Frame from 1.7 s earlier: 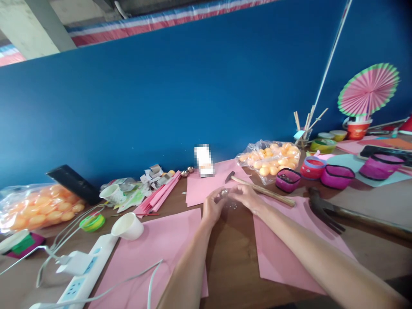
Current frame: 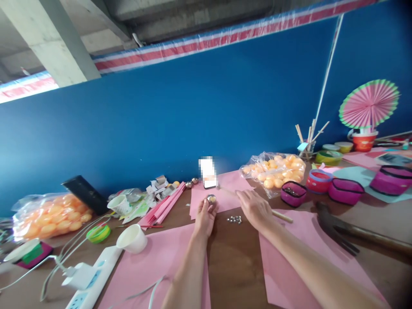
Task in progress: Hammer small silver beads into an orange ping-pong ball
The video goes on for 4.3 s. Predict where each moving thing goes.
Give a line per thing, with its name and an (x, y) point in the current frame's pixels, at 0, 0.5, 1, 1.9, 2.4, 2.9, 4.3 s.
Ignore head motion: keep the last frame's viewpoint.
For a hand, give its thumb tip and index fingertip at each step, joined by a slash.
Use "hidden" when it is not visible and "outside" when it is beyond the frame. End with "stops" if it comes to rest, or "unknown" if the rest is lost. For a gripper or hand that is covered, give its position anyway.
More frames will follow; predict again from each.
right hand: (241, 198)/(237, 192) (238, 202)/(233, 194) (238, 203)/(233, 196) (238, 203)/(233, 194) (237, 204)/(231, 195) (236, 206)/(230, 198) (239, 203)/(233, 196)

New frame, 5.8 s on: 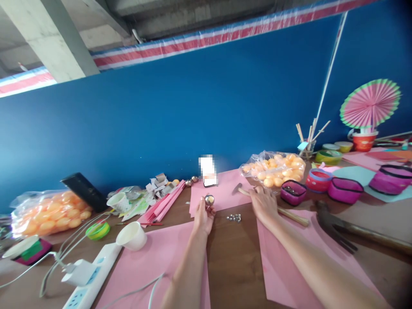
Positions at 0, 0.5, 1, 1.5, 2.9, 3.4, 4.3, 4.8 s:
right hand: (254, 194)/(248, 191) (232, 215)/(231, 210) (231, 222)/(230, 213) (231, 221)/(230, 213) (235, 219)/(233, 215) (233, 219)/(229, 214) (236, 215)/(228, 213) (232, 216)/(230, 213)

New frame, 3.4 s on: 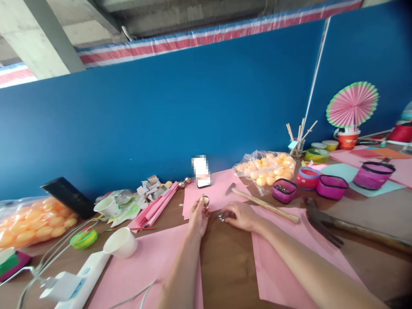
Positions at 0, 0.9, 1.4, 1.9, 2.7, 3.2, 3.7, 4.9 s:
right hand: (227, 220)/(223, 215) (230, 215)/(222, 214) (226, 217)/(224, 214) (226, 215)/(226, 216) (227, 214)/(226, 216) (225, 213)/(224, 215) stops

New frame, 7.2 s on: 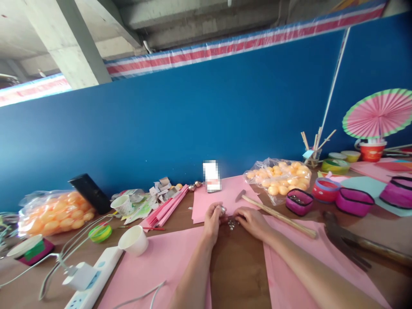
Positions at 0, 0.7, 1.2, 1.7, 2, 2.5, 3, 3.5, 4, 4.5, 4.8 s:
left hand: (220, 207)/(222, 203) (225, 210)/(220, 202) (223, 207)/(221, 202) (212, 204)/(221, 205) (210, 204)/(221, 209) (215, 204)/(219, 201) (220, 205)/(221, 202) (221, 206)/(224, 203) (212, 204)/(222, 208) (226, 209)/(222, 199) (230, 210)/(226, 202)
right hand: (238, 217)/(234, 218) (237, 217)/(235, 218) (237, 217)/(235, 218) (237, 217)/(235, 219) (237, 217)/(235, 219) (238, 217)/(235, 219) (237, 217)/(234, 219) (238, 217)/(235, 219) (238, 217)/(235, 219) (238, 214)/(235, 215) (238, 209)/(236, 210)

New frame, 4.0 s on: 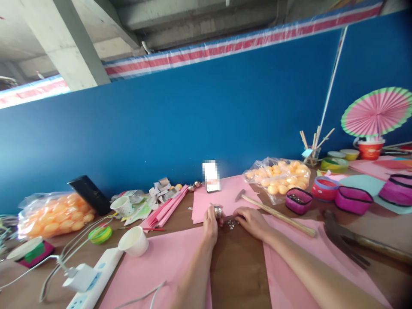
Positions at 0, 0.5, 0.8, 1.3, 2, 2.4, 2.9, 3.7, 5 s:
ping-pong ball covered in silver studs: (218, 211) (221, 209) (225, 210) (224, 211) (228, 212) (225, 211) (222, 210) (224, 210) (225, 208)
left hand: (212, 204)/(222, 207) (225, 209)/(221, 199) (229, 210)/(226, 202) (218, 205)/(228, 212) (230, 212)/(228, 207) (229, 212)/(226, 205) (224, 207)/(225, 204) stops
right hand: (237, 217)/(234, 219) (238, 214)/(234, 215) (238, 208)/(236, 210) stops

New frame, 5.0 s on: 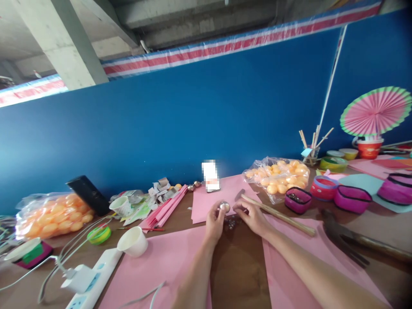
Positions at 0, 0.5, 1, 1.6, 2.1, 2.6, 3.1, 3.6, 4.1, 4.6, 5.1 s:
left hand: (224, 207)/(225, 201) (222, 205)/(219, 196) (221, 206)/(218, 197) (228, 209)/(224, 198) (231, 210)/(226, 199) stops

